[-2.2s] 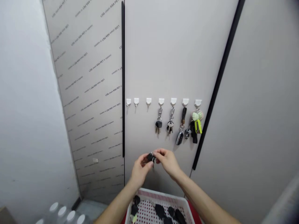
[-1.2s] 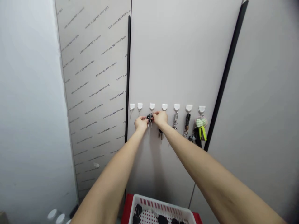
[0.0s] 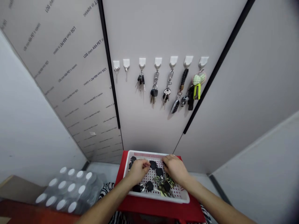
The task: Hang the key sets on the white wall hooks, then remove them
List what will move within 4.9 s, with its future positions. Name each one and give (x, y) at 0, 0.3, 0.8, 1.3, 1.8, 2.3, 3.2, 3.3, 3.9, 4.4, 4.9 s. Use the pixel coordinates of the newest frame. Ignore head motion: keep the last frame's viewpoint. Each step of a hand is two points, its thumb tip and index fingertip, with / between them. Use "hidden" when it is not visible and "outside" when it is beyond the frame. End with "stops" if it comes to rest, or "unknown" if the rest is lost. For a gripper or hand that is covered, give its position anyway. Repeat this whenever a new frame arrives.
round black-headed keys on a ring: hidden (162, 161) (152, 158) (150, 151) (146, 136) (129, 92) (128, 83) stops
black keys with linked metal rings: (145, 187) (145, 187) (145, 187) (145, 187) (145, 187) (145, 187) (145, 187) (145, 187) (145, 187) (147, 186) (148, 162)
left hand: (148, 168)/(152, 167) (150, 168)/(152, 166) (153, 163)/(154, 164) (141, 152)/(144, 152) (145, 141)/(147, 137) (129, 94)/(129, 91) (123, 91)/(122, 89) (125, 103)/(124, 101) (148, 170)/(152, 168) (143, 186)/(144, 187) (146, 157)/(146, 160)
right hand: (165, 165)/(163, 165) (164, 162)/(159, 160) (155, 161)/(152, 155) (158, 150)/(158, 153) (148, 133)/(148, 135) (128, 84)/(127, 87) (130, 80)/(128, 80) (134, 96)/(132, 95) (158, 168)/(158, 171) (157, 163)/(156, 167) (152, 160)/(147, 158)

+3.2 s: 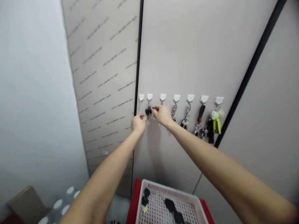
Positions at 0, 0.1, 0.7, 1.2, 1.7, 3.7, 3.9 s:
black keys with linked metal rings: outside outside outside outside (167, 200) (138, 111) (140, 112)
left hand: (146, 118)/(144, 117) (146, 129)/(145, 127) (166, 213)/(171, 211) outside (166, 193)/(166, 197) (138, 104)/(137, 106) (138, 109)/(138, 112)
right hand: (153, 111)/(151, 110) (156, 125)/(153, 123) (179, 213)/(178, 218) (178, 206)/(175, 210) (173, 199)/(166, 194) (141, 106)/(140, 102) (144, 112)/(142, 109)

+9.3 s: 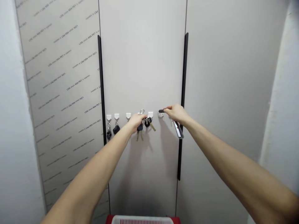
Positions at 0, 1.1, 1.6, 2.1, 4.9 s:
bunch of small black-headed keys: (128, 128) (128, 128) (128, 128) (127, 120) hidden
round black-headed keys on a ring: (116, 129) (116, 129) (116, 129) (116, 129) (113, 115)

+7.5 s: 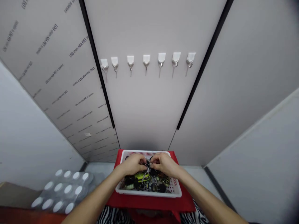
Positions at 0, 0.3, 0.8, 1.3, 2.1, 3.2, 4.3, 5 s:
silver and black keys with metal clip: hidden hidden hidden hidden (146, 166) (157, 152) (162, 148) (177, 109)
left hand: (146, 169)/(146, 167) (143, 166)/(144, 167) (147, 164)/(149, 162) (155, 161)/(158, 164) (143, 171)/(145, 165) (151, 146)/(149, 146) (169, 151)/(166, 148) (179, 106)/(184, 101)
right hand: (152, 167)/(151, 167) (158, 166)/(155, 164) (159, 160)/(160, 163) (160, 162)/(161, 165) (154, 165)/(152, 164) (163, 151)/(160, 150) (165, 153)/(162, 145) (179, 104)/(175, 104)

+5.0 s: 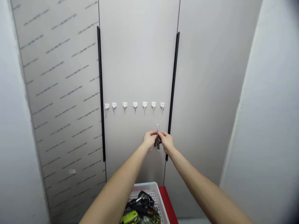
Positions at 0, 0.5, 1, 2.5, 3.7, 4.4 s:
silver and black keys with metal clip: (157, 139) (165, 119) hidden (161, 124) stops
car key fob with leather strap: hidden hidden hidden (142, 194) (150, 144) (156, 124)
left hand: (158, 136)/(160, 133) (166, 122)/(167, 117) (147, 151)/(148, 146) (139, 197)/(140, 180) (150, 145)/(152, 145) (156, 127)/(157, 125)
right hand: (157, 134)/(155, 135) (164, 114)/(164, 115) unknown

